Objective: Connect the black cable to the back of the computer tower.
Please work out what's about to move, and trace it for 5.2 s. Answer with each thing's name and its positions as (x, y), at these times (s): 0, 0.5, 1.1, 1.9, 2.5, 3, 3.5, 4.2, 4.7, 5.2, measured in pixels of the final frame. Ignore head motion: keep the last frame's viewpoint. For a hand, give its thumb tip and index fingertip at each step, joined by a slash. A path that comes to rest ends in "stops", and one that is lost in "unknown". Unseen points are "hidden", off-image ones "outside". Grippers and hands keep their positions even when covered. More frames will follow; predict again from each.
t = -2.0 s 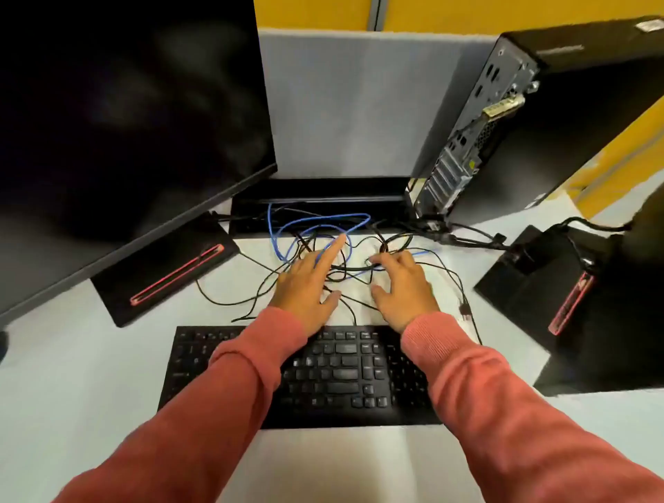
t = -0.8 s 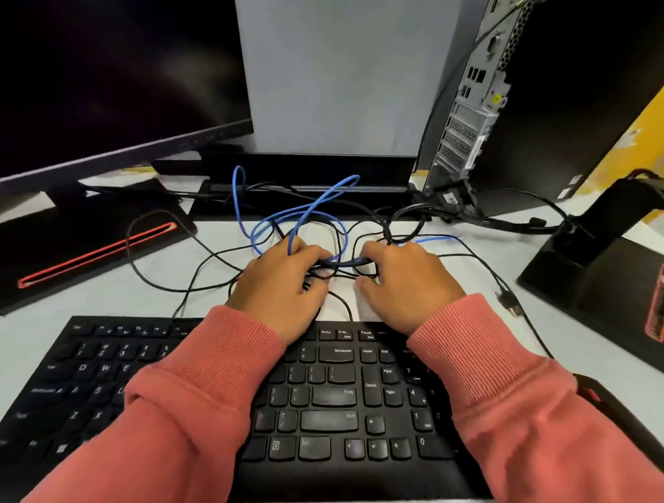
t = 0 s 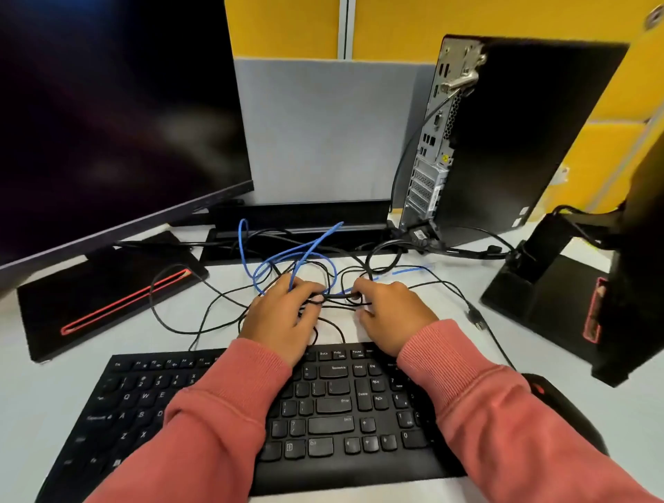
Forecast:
thin black USB mouse cable: (348, 298) (348, 250) (439, 200) (445, 237) (329, 226) (312, 307) (337, 276) (326, 272) (321, 248) (329, 224)
thin black USB keyboard cable: (228, 316) (286, 281) (298, 258) (276, 235) (274, 276) (261, 309) (253, 295) (287, 278) (258, 264) (269, 334)
blue Ethernet cable: (296, 254) (303, 234) (303, 238) (282, 235) (277, 237) (277, 237) (277, 237) (277, 237) (274, 239) (290, 262)
left hand: (317, 296)/(326, 290) (276, 225)/(287, 234) (269, 131)/(275, 182) (199, 85)/(257, 122) (253, 225)/(260, 173) (283, 285)/(282, 293) (220, 251)/(222, 247) (299, 273)/(296, 275) (240, 243)/(243, 241) (313, 234)/(315, 236)
right hand: (360, 305)/(353, 293) (372, 246)/(366, 248) (440, 202)/(434, 216) (423, 216)/(415, 214) (353, 242)/(337, 253) (304, 324)/(312, 312) (355, 287)/(354, 288) (339, 282)/(336, 277) (346, 255)/(365, 280) (329, 249)/(311, 202)

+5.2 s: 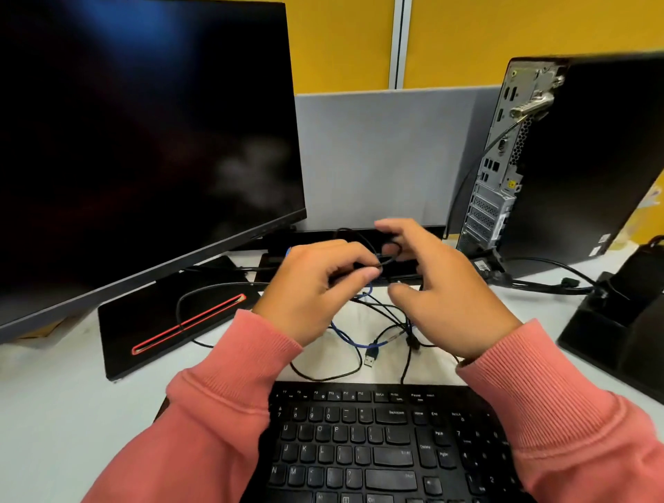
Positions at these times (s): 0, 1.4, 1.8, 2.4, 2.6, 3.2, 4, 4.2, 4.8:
thin black USB mouse cable: (389, 257) (413, 234) (390, 255) (433, 265) (427, 258) (375, 283) (381, 264) (437, 302) (439, 167)
thin black USB keyboard cable: (327, 373) (342, 344) (311, 331) (324, 341) (322, 349) (321, 355) (339, 350) (342, 350) (349, 359)
blue Ethernet cable: (353, 301) (327, 266) stops
left hand: (373, 268)/(375, 270) (336, 284)/(333, 302) (290, 257)/(301, 261) (298, 304)/(297, 309) (304, 340)/(305, 329) (302, 344)/(304, 324) (369, 284)/(379, 274) (338, 264)/(362, 275) (406, 257)/(399, 196)
right hand: (389, 283)/(371, 234) (458, 193)/(448, 213) (438, 247)/(424, 259) (457, 261)/(469, 285) (448, 302)/(431, 235) (377, 283)/(385, 297) (379, 254)/(374, 265) (445, 291)/(459, 299) (459, 163)/(446, 187)

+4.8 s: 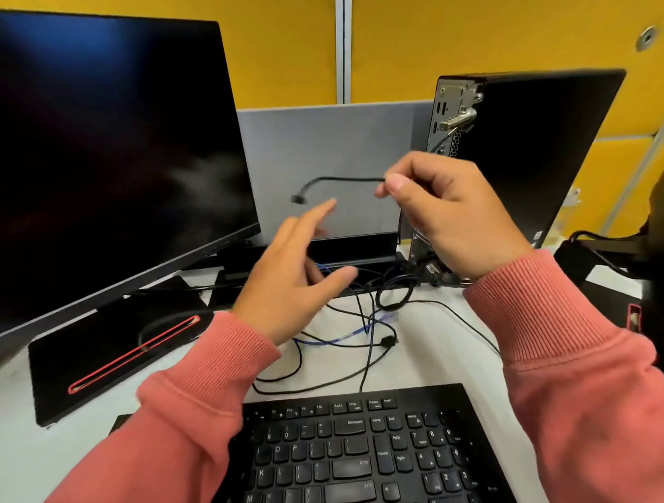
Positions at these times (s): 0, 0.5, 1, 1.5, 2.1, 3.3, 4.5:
thin black USB mouse cable: (373, 179) (344, 193) (372, 305) (407, 284) (406, 277) (337, 246) (345, 222)
left hand: (352, 267)/(341, 207) (381, 266)/(369, 286) (258, 256)/(263, 278) (346, 259)/(339, 268) (369, 268)/(372, 289) (302, 259)/(297, 271) (318, 210)/(331, 222)
right hand: (391, 175)/(382, 198) (373, 172)/(349, 191) (428, 316)/(416, 294) (438, 265)/(433, 284) (464, 267)/(441, 249) (377, 238)/(375, 259) (400, 246)/(400, 169)

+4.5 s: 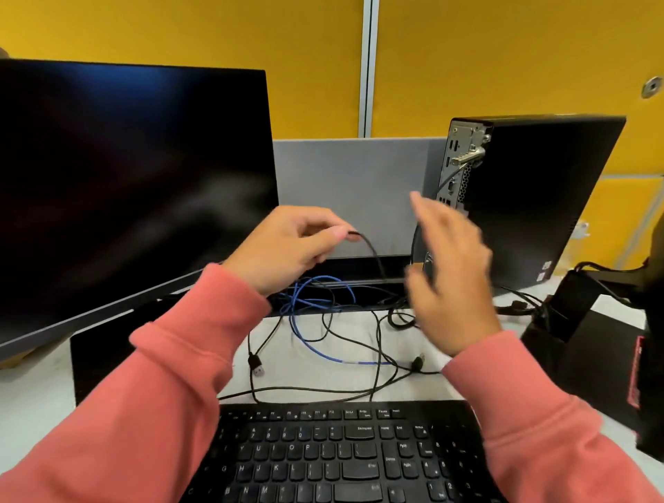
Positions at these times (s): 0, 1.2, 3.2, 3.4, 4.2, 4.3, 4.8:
thin black USB mouse cable: (365, 241) (437, 201) (410, 213) (409, 207) (395, 237) (411, 228) (470, 251)
blue Ethernet cable: (301, 306) (279, 298) (305, 342) stops
left hand: (342, 230)/(353, 240) (275, 241)/(266, 262) (368, 179)/(398, 160) (371, 169)/(400, 150) (325, 178)/(347, 161) (330, 196)/(356, 193) (455, 305)/(479, 302)
right hand: (413, 265)/(415, 198) (633, 174)/(595, 178) unknown

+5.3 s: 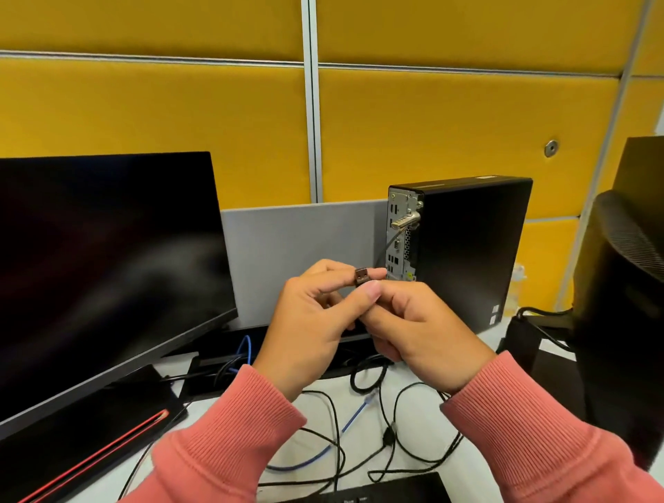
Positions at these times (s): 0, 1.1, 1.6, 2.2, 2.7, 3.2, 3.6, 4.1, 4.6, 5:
thin black USB mouse cable: (382, 379) (430, 299) (351, 397) (349, 393) (383, 362) (391, 389) (400, 373) stops
left hand: (372, 285)/(383, 271) (243, 299)/(254, 273) (291, 315)/(304, 303) (355, 308)/(363, 301) (350, 298)/(356, 291) (373, 289)/(377, 284) (378, 280)/(370, 271) (377, 273)/(368, 273) (377, 279)/(379, 274) (380, 276)/(383, 272)
right hand: (356, 296)/(353, 326) (470, 295)/(462, 295) (448, 346)/(436, 346) (350, 342)/(340, 334) (405, 351)/(414, 384) (431, 293)/(426, 301) (420, 184)/(409, 177) (423, 190)/(408, 186) stops

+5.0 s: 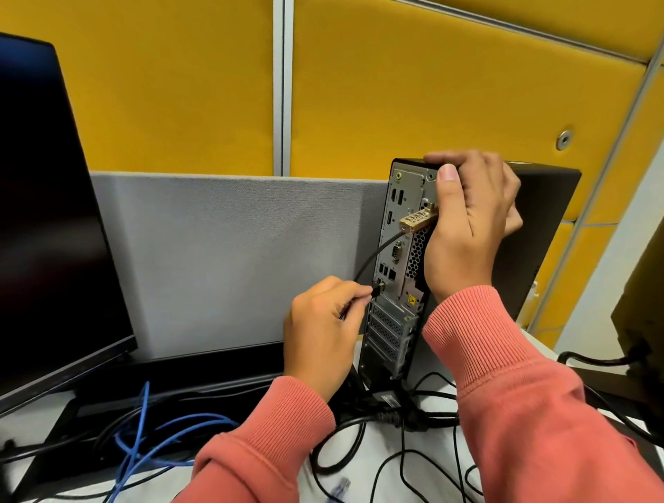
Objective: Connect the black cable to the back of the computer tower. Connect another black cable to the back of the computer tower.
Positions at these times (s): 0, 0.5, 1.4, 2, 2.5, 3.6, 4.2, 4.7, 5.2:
thin black USB mouse cable: (394, 454) (394, 455) (340, 428) outside (323, 465) stops
thick black power cable: (342, 444) (342, 444) (342, 444) (356, 435) (371, 400) (349, 462) (346, 476) (347, 467) (342, 459)
left hand: (366, 295)/(372, 290) (363, 294)/(371, 289) (350, 359)/(360, 291) (302, 501)/(341, 488) (319, 462)/(323, 399) (341, 396)/(338, 407) (329, 407)/(344, 400) (328, 386)/(354, 349) (321, 375)/(321, 371)
right hand: (456, 167)/(428, 161) (454, 169)/(429, 163) (446, 171)/(425, 160) (386, 451)/(373, 411) (411, 416)/(415, 435) (379, 458)/(387, 480) (386, 493)/(409, 500) (386, 469)/(415, 485) (381, 460)/(405, 473)

